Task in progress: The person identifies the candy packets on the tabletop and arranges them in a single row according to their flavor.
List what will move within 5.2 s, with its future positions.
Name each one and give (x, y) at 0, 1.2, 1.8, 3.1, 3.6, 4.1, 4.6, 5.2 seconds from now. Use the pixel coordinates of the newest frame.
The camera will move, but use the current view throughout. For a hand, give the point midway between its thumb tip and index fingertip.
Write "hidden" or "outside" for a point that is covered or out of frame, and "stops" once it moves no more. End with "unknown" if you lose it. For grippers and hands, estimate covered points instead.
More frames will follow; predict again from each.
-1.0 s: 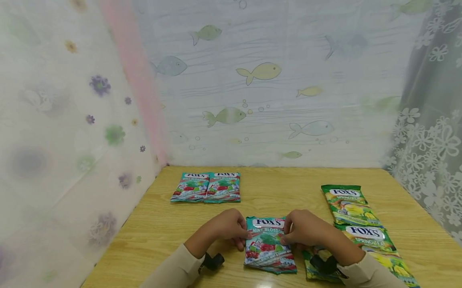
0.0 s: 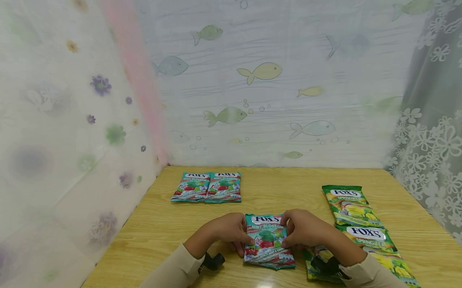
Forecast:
teal Fox's Mint Blossom candy packet: (268, 240) (254, 228) (239, 223) (198, 213) (186, 219) (180, 221) stops
left hand: (249, 242) (236, 223) (222, 218) (184, 207) (171, 214) (164, 217) (164, 218) (162, 221)
right hand: (279, 235) (266, 222) (251, 218) (211, 209) (200, 216) (191, 222) (190, 225) (191, 230)

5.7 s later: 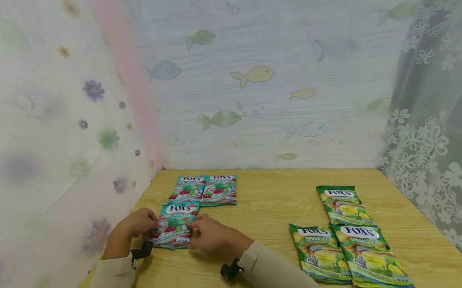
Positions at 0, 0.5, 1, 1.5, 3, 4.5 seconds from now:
left hand: (156, 228) (156, 228) (158, 217) (166, 201) (244, 178) (300, 194)
right hand: (185, 234) (187, 236) (185, 235) (198, 225) (297, 174) (340, 179)

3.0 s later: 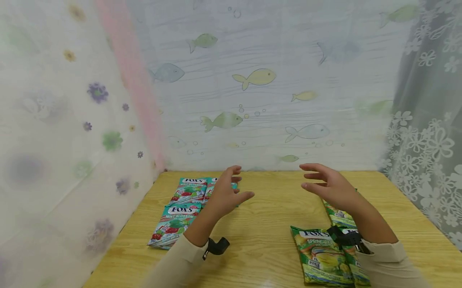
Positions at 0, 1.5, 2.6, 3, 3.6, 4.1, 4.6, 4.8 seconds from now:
left hand: (246, 179) (301, 196) (230, 190) (187, 196) (166, 213) (164, 216) (165, 214) (167, 210)
right hand: (299, 175) (342, 181) (294, 189) (250, 204) (202, 225) (190, 230) (191, 224) (194, 221)

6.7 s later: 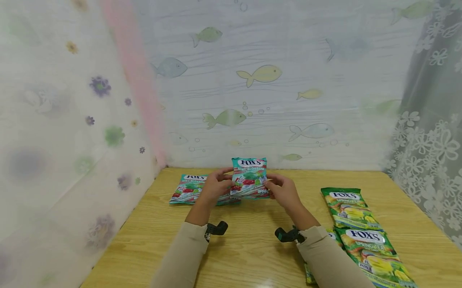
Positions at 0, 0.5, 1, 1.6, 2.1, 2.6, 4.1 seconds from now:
teal Fox's Mint Blossom candy packet: (249, 178) (253, 183) (253, 185) (253, 189) stops
left hand: (233, 174) (236, 182) (238, 185) (239, 188) (237, 189) (237, 189) (269, 178)
right hand: (263, 178) (266, 181) (266, 185) (267, 189) (265, 192) (264, 194) (290, 174)

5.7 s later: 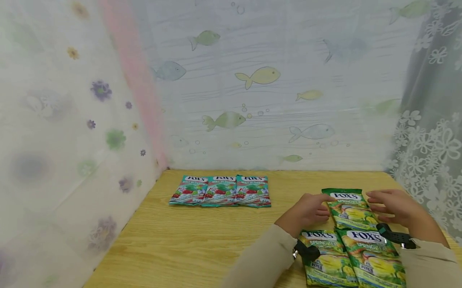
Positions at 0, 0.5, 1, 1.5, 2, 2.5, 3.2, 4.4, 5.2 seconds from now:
green Fox's Spring Tea candy packet: (351, 210) (352, 210) (350, 206) (347, 200) (337, 195) (322, 189) (299, 183) (285, 188) (284, 191)
left hand: (328, 199) (331, 199) (335, 197) (331, 192) (317, 188) (300, 182) (278, 176) (266, 184) (267, 187)
right hand: (368, 191) (365, 194) (365, 189) (361, 185) (350, 178) (335, 174) (310, 170) (296, 178) (294, 182)

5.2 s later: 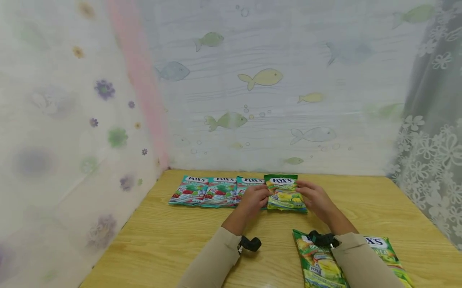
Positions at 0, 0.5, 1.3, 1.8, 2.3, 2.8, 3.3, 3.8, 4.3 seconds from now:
left hand: (268, 189) (269, 189) (268, 188) (268, 188) (272, 195) (273, 206) (274, 218) (281, 234) (290, 238)
right hand: (295, 184) (294, 185) (293, 186) (293, 184) (300, 192) (313, 209) (315, 224) (315, 228) (316, 238)

